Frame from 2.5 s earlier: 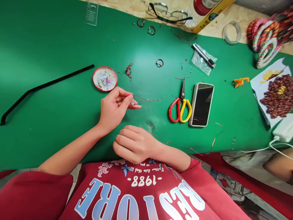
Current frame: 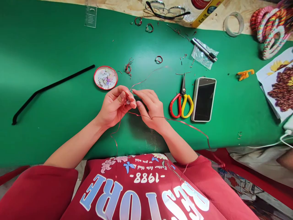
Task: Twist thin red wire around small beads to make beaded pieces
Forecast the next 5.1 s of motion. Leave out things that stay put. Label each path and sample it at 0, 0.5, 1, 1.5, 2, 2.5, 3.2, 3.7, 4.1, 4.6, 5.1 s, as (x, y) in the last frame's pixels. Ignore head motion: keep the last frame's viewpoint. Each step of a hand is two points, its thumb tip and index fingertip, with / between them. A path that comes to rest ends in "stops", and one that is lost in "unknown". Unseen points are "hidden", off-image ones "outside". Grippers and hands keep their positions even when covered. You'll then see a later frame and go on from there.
red wire piece with pale blue bead: (128, 100) (141, 112) (141, 122) (136, 107) (139, 113) (137, 112) (140, 119) (136, 114) (136, 107) (136, 111) (136, 108)
left hand: (131, 93)/(129, 96) (142, 104)/(141, 108) (145, 114)/(143, 119) (142, 99)/(139, 103) (145, 106)/(143, 110) (141, 103)/(141, 108) (145, 115)/(145, 116) (142, 109)/(138, 113) (142, 100)/(138, 104) (143, 103)/(138, 107) (142, 101)/(138, 107)
right hand: (138, 103)/(130, 92) (150, 91)/(144, 97) (172, 80)/(166, 83) (206, 81)/(199, 81) (143, 104)/(133, 97) (141, 104)/(147, 111) (146, 101)/(143, 101) (154, 93)/(150, 90) (151, 97)/(140, 88) (156, 89)/(153, 94) (141, 104)/(135, 95)

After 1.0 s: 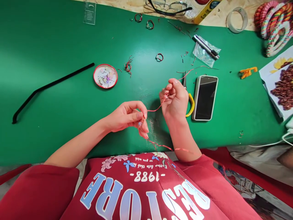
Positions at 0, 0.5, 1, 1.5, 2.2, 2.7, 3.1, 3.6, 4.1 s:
red wire piece with pale blue bead: (141, 121) (136, 105) (139, 112) (137, 110) (140, 118) (136, 113) (136, 106) (136, 109) (136, 107)
left hand: (145, 113)/(143, 118) (142, 97)/(139, 102) (145, 104)/(143, 109) (141, 101)/(141, 106) (145, 113)/(145, 115) (141, 107)/(138, 111) (142, 99)/(138, 103) (143, 101)/(138, 106) (142, 99)/(138, 106)
right hand: (172, 79)/(166, 81) (208, 79)/(200, 79) (143, 102)/(132, 96) (141, 103)/(147, 109) (146, 99)/(143, 99) (154, 92)/(150, 89) (151, 96)/(140, 86) (157, 88)/(153, 92) (141, 103)/(135, 93)

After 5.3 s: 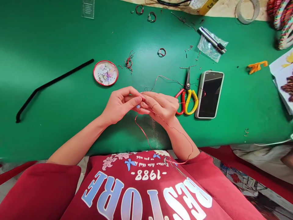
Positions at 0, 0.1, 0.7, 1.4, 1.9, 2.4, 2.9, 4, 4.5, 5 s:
red wire piece with pale blue bead: (140, 105) (140, 104) (138, 108) (138, 107) (138, 113) (137, 116) (136, 104) (138, 101) (136, 98) (134, 97)
left hand: (144, 98)/(142, 99) (145, 98)/(143, 99) (145, 101)/(143, 105) (145, 99)/(141, 103) (146, 105)/(143, 110) (143, 109)/(141, 110) (140, 95)/(138, 98) (140, 94)/(140, 95) (139, 92)/(139, 93) (139, 89)/(136, 91)
right hand: (142, 100)/(140, 97) (144, 99)/(141, 96) (150, 93)/(145, 95) (145, 98)/(138, 89) (150, 92)/(146, 95) (156, 85)/(156, 93) (146, 98)/(142, 85) (143, 100)/(149, 101) (141, 105)/(146, 99) (136, 118)/(150, 127)

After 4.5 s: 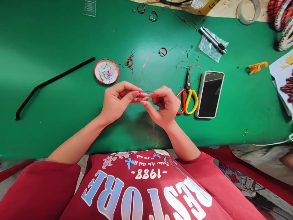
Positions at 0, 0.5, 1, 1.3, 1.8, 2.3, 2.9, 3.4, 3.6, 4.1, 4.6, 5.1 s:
red wire piece with pale blue bead: (137, 97) (135, 95) (143, 103) (140, 101) (137, 96) (123, 86) (137, 98) (139, 102) (139, 100) (136, 101) (132, 97) (132, 84)
left hand: (140, 90)/(140, 91) (140, 88)/(137, 90) (146, 98)/(144, 100) (144, 96)/(142, 98) (138, 89)/(136, 91) (122, 73)/(124, 79) (143, 90)/(138, 92) (143, 96)/(141, 98) (143, 94)/(141, 96) (141, 93)/(140, 96) (136, 88)/(134, 90) (135, 76)/(134, 79)
right hand: (143, 103)/(147, 97) (137, 116)/(150, 125) (137, 110)/(153, 121) (138, 106)/(149, 120) (141, 103)/(142, 95) (119, 124)/(119, 125) (141, 98)/(143, 102) (158, 85)/(158, 89) (154, 88)/(151, 79) (142, 98)/(144, 103) (153, 85)/(151, 77) (141, 91)/(130, 76)

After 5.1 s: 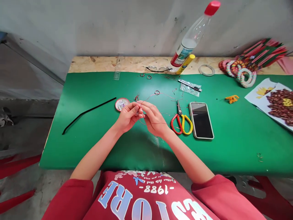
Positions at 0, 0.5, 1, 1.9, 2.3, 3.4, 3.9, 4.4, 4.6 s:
red wire piece with pale blue bead: (138, 111) (138, 114) (139, 116) (139, 119) (141, 120) (139, 117) (136, 120) (130, 106) (131, 107)
left hand: (140, 106)/(139, 108) (139, 107)/(139, 110) (138, 107)/(139, 111) (140, 112)/(140, 115) (141, 113)/(142, 115) (142, 113)/(142, 115) (139, 116)/(139, 119) (132, 100)/(131, 104) (134, 101)/(133, 105)
right hand: (144, 115)/(137, 107) (143, 113)/(147, 120) (153, 108)/(155, 114) (141, 119)/(139, 117) (145, 113)/(147, 119) (153, 108)/(151, 104) unknown

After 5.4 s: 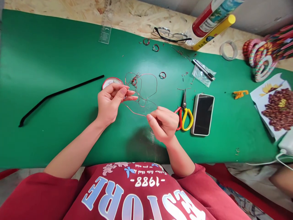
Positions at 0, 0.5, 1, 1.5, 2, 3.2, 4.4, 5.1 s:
red wire piece with pale blue bead: (125, 95) (126, 96) (128, 96) (135, 103) (119, 92) (137, 106) (140, 109) (142, 112)
left hand: (129, 85)/(126, 89) (130, 86)/(127, 90) (130, 90)/(130, 92) (138, 99)/(139, 99) (119, 84)/(120, 85) (143, 99)/(139, 101) (148, 104)/(143, 107) (148, 106)/(143, 109)
right hand: (147, 114)/(152, 125) (152, 109)/(156, 121) (152, 107)/(157, 120) (137, 113)/(139, 120) (146, 126)/(141, 124) (149, 119)/(149, 111) (148, 105)/(148, 110) (150, 106)/(149, 108)

